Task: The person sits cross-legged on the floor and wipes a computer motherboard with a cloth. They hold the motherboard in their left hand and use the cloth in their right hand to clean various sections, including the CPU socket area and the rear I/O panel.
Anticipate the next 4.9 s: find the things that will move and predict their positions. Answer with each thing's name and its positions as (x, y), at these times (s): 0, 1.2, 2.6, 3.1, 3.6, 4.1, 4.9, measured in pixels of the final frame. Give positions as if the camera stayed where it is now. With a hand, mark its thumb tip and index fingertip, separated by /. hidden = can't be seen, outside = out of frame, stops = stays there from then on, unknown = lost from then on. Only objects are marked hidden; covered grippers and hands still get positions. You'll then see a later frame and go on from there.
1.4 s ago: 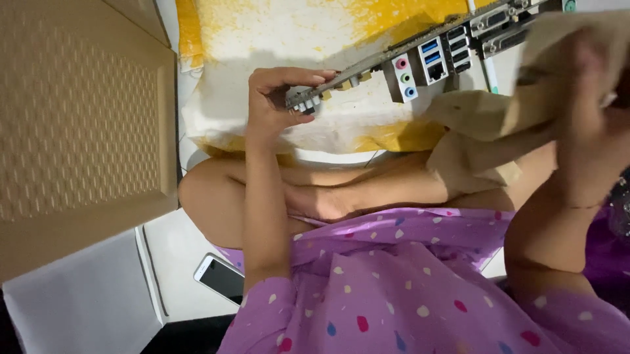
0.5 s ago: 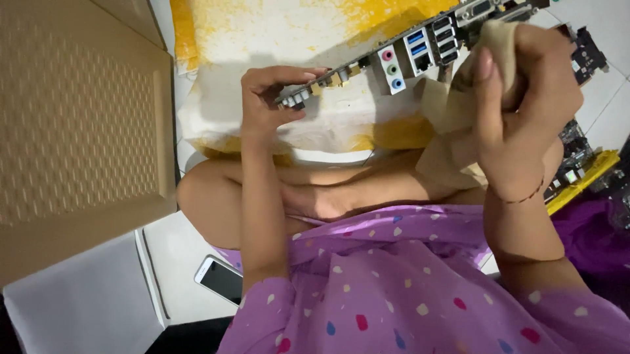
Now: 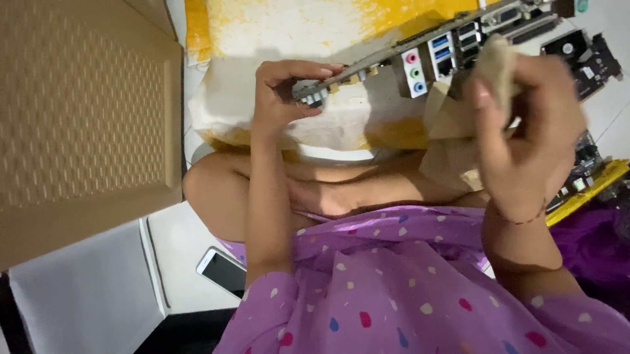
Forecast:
black computer motherboard: (439, 51) (441, 48) (417, 51) (415, 39) (390, 48) (382, 47) (422, 42)
beige cloth: (461, 118) (368, 86) (432, 91) (431, 102) (402, 110) (396, 106) (430, 103)
left hand: (326, 108)/(326, 76) (326, 105)/(329, 74) (320, 94)/(321, 66) (315, 89)/(313, 65) (313, 95)/(313, 68) (308, 93)/(302, 65) (313, 94)/(312, 68)
right hand: (487, 80)/(494, 74) (367, 125)/(373, 100) (460, 76)/(446, 56) (459, 81)/(460, 52) (393, 77)/(429, 64) (388, 65)/(426, 61) (498, 33)/(504, 48)

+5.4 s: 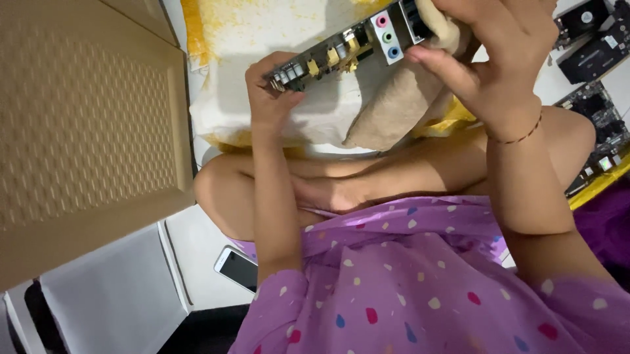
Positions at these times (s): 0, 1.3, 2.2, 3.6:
beige cloth: (406, 90) (415, 88) (415, 91) (429, 86)
right hand: (413, 49)/(438, 7) (458, 36)/(467, 3) (457, 49)/(471, 8) (480, 17)/(503, 21)

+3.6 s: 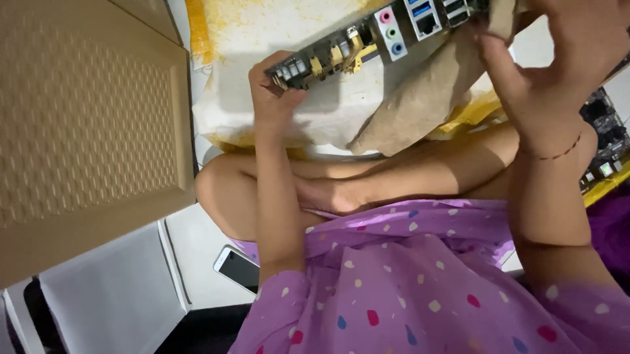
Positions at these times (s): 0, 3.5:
black computer motherboard: (419, 22) (404, 17)
left hand: (307, 84)/(304, 69) (300, 73)/(293, 78)
right hand: (486, 20)/(509, 24) (507, 3)/(511, 16)

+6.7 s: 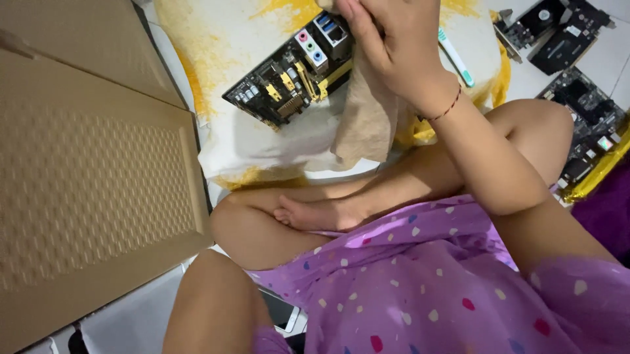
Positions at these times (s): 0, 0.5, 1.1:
beige cloth: (368, 106) (352, 100) (347, 92)
right hand: outside/(348, 22) outside/(340, 20) (355, 20)/(344, 40)

